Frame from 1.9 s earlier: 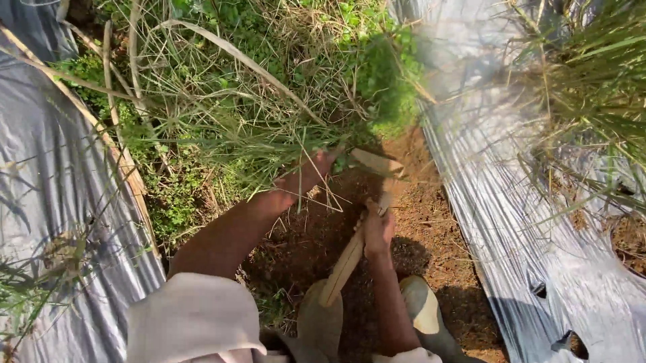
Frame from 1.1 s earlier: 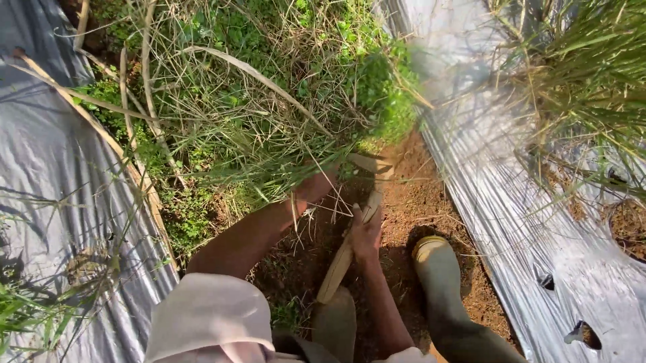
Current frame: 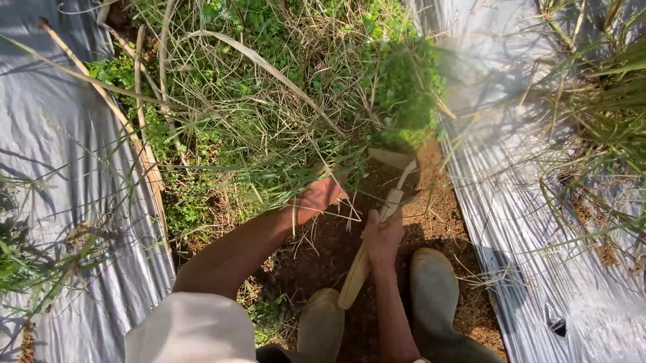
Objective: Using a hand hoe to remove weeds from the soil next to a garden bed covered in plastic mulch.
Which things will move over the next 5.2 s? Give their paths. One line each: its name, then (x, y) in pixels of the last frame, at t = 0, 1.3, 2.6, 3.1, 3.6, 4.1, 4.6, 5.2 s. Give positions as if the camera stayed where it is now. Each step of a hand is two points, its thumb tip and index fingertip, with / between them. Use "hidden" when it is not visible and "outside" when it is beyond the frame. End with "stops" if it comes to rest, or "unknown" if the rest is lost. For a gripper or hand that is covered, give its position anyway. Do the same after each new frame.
wooden-handled hand hoe: (382, 222) (376, 221) (380, 219) (377, 221) (374, 227) (379, 225) (374, 227) (357, 241)
left hand: (326, 172)/(320, 169) (333, 167)/(338, 167) (330, 180)/(341, 178) (298, 177)/(317, 170) (385, 220)/(385, 205) (341, 189)/(337, 171) (324, 166)/(324, 175) (322, 160)/(318, 164)
right hand: (373, 211)/(379, 207) (369, 209)/(376, 208) (375, 209)/(391, 197) (372, 208)/(373, 209) (373, 214)/(370, 215) (372, 209)/(371, 211) (372, 212)/(371, 217) (351, 226)/(351, 230)

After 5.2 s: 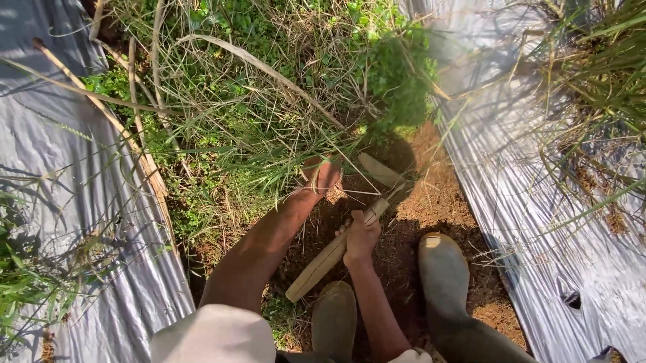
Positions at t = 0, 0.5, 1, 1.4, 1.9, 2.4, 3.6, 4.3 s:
wooden-handled hand hoe: (359, 226) (372, 214) (392, 197) (388, 198) (358, 221) (393, 196) stops
left hand: (320, 152)/(316, 156) (316, 153)/(310, 155) (323, 157)/(318, 157) (324, 169)/(320, 169) (319, 164)/(323, 156) (339, 168)/(339, 164) (340, 163)/(339, 157) (311, 175)/(295, 179)
right hand: (352, 211)/(352, 215) (367, 197)/(365, 197) (385, 187)/(381, 191) (379, 190)/(389, 188) (353, 207)/(351, 213) (385, 187)/(388, 190) (390, 192)/(397, 191) (388, 186)/(386, 191)

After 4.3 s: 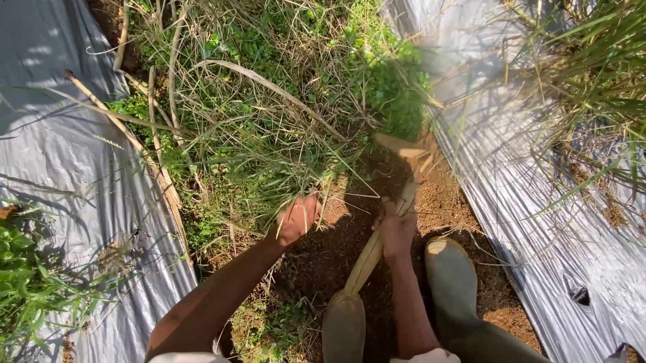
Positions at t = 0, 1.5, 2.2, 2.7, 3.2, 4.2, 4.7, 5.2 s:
wooden-handled hand hoe: (394, 214) (365, 227) (330, 257) (324, 254) (326, 252) (336, 252) (348, 248) (344, 250)
tuft of long grass: (283, 179) (290, 178) (287, 187) (280, 189) (279, 174) (300, 176) (311, 168) (331, 144)
left hand: (310, 194)/(295, 198) (322, 184)/(317, 192) (303, 193)/(324, 190) (294, 205)/(317, 196) (311, 207)/(309, 200) (275, 216)/(276, 214) (278, 210)/(291, 209) (308, 218)/(298, 219)
right hand: (384, 202)/(383, 207) (361, 212)/(361, 218) (330, 239)/(328, 245) (333, 241)/(329, 244) (329, 230)/(325, 234) (330, 232)/(332, 233) (341, 230)/(345, 234) (337, 234)/(345, 234)

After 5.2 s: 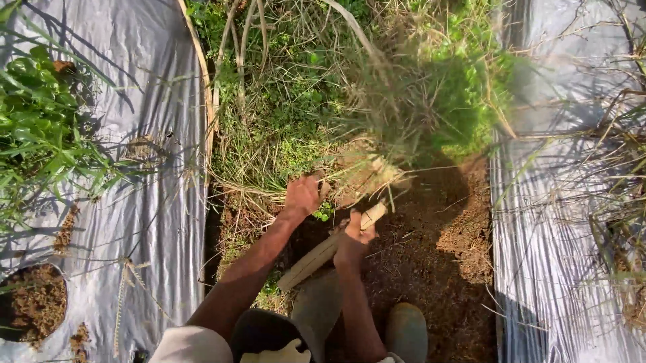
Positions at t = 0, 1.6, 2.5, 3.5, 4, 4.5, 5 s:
wooden-handled hand hoe: (349, 232) (368, 234) (345, 237) (362, 209) (351, 209) (339, 215) (327, 222)
tuft of long grass: (389, 121) (405, 105) (405, 105) (383, 116) (371, 106) stops
clump of short weeds and grass: hidden (273, 190) (259, 192) (256, 183) stops
left hand: (327, 188)/(316, 185) (342, 190)/(322, 195) (315, 189)/(299, 196) (317, 168)/(330, 163) (305, 168)/(304, 166) (297, 180)/(303, 171) (318, 176)/(315, 184)
right hand: (349, 214)/(355, 217) (368, 224)/(374, 220) (331, 227)/(346, 227) (361, 199)/(362, 201) (361, 196)/(356, 195) (342, 203)/(332, 208) (323, 204)/(344, 215)

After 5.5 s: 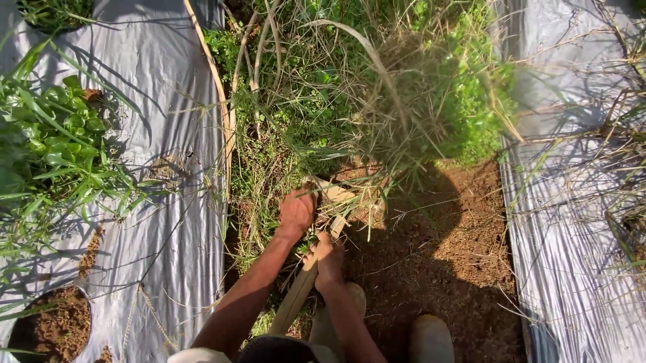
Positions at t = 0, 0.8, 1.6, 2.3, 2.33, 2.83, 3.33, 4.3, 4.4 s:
wooden-handled hand hoe: (323, 250) (354, 225) (344, 220) (339, 223) (343, 225) (351, 231) (343, 246) (341, 254) (341, 265)
clump of short weeds and grass: (273, 202) (271, 210) (272, 211) (267, 215) (269, 214) (271, 227) (278, 233) (311, 279) (310, 275)
left hand: (309, 199)/(308, 208) (308, 185)/(312, 174) (324, 194)/(319, 190) (310, 197)/(304, 189) (311, 198)/(307, 190) (315, 213)/(316, 216) (296, 212)/(296, 190) (300, 254)/(299, 267) (296, 243)/(285, 246)
right hand: (335, 236)/(320, 239) (372, 252)/(366, 244) (346, 201)/(336, 211) (333, 197)/(329, 210) (335, 202)/(332, 214) (350, 208)/(340, 212) (343, 232)/(340, 237) (338, 232)/(339, 240) (334, 250)/(335, 259)

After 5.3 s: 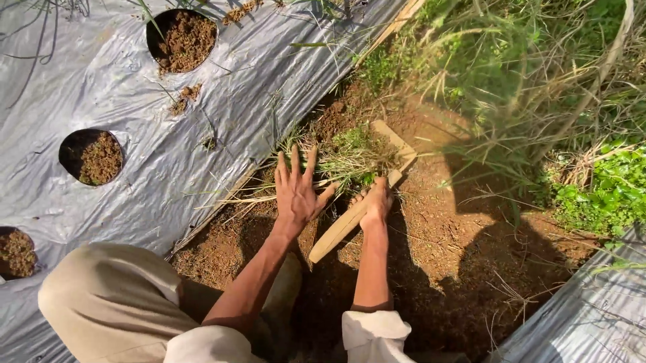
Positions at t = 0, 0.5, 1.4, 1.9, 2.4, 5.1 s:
wooden-handled hand hoe: (371, 197) (357, 209) (435, 225) (420, 223) (399, 216) (430, 196)
clump of short weeds and grass: (335, 163) (322, 164) (326, 164) (318, 155) (317, 154) (338, 144)
left hand: (340, 184)/(315, 145) (330, 202)/(334, 179) (369, 199)/(378, 194) (355, 172)/(367, 161) (377, 192)/(373, 193) (412, 224)/(419, 186)
right hand: (380, 182)/(374, 190) (363, 189)/(372, 201) (440, 204)/(436, 211) (428, 211)/(431, 214) (417, 205)/(418, 217) unknown

